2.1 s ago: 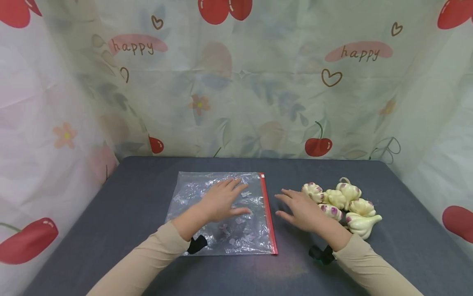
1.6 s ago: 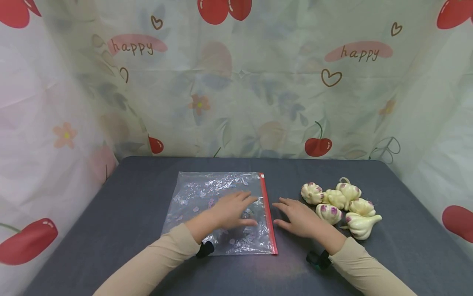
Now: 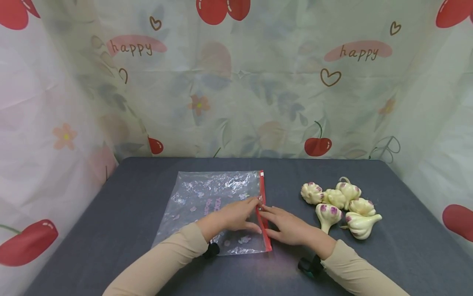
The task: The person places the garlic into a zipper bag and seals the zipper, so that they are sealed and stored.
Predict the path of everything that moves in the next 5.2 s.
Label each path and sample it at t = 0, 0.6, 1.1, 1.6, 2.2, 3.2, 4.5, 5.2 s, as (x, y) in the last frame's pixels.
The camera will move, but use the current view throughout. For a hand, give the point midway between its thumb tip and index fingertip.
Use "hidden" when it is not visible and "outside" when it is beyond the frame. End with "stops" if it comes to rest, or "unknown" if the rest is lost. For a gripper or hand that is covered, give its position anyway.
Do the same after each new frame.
clear zipper bag with red seal: (216, 212) (218, 208) (221, 204) stops
left hand: (261, 214) (256, 212) (250, 204) (248, 200) (245, 195) stops
right hand: (260, 219) (259, 218) (261, 218) (261, 217) (262, 215) (266, 208) (306, 200) (315, 203)

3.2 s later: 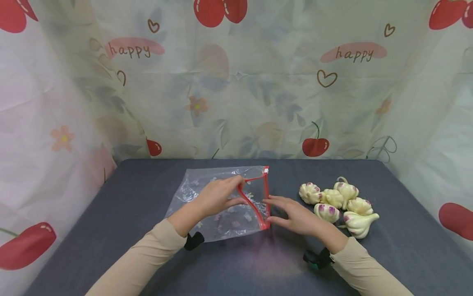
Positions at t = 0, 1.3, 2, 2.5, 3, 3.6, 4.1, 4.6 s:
white and purple garlic bulb: (327, 214) (327, 214) (327, 214) (325, 214) (325, 214) (321, 209) (317, 202) (313, 197)
right hand: (264, 208) (304, 200) (313, 203) (314, 207) (315, 207) (313, 203) (309, 198) (306, 193)

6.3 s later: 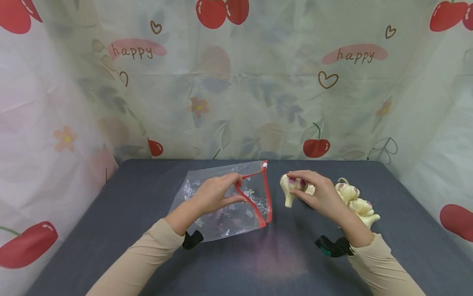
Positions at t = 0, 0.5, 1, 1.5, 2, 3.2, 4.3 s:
white and purple garlic bulb: (292, 186) (283, 186) (274, 186) (266, 189) (260, 191) (235, 211) (235, 211)
right hand: (287, 183) (279, 183) (271, 184) (264, 186) (259, 188) (257, 191) (283, 183)

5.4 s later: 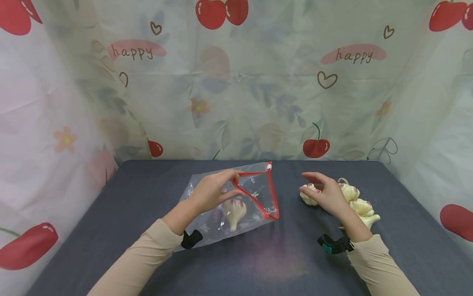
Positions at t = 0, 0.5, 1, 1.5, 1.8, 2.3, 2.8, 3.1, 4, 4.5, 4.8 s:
white and purple garlic bulb: (310, 194) (310, 194) (310, 194) (310, 193) (310, 193) (309, 193) (308, 189) (308, 187) (305, 181) stops

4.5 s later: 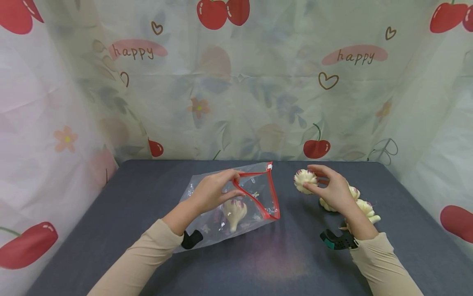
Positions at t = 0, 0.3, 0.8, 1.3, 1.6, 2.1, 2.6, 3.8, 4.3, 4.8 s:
white and purple garlic bulb: (305, 181) (305, 180) (303, 179) (297, 180) (295, 180) (288, 183) (279, 187) (275, 188) (271, 188) (266, 191)
right hand: (303, 174) (303, 174) (302, 173) (297, 174) (295, 174) (288, 178) (280, 182) (274, 182) (271, 183) (266, 186)

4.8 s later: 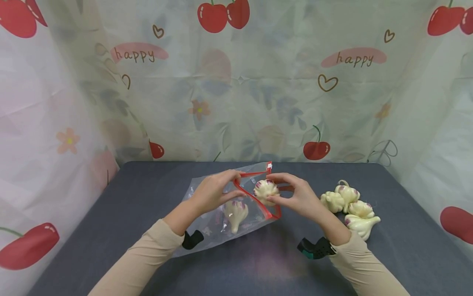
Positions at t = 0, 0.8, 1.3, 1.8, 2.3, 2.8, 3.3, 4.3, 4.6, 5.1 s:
white and purple garlic bulb: (266, 192) (259, 197) (256, 200) (253, 208) (254, 212) stops
right hand: (266, 187) (260, 191) (257, 193) (253, 196) (254, 197) (263, 191) (278, 185) (309, 179) (316, 180) (321, 185)

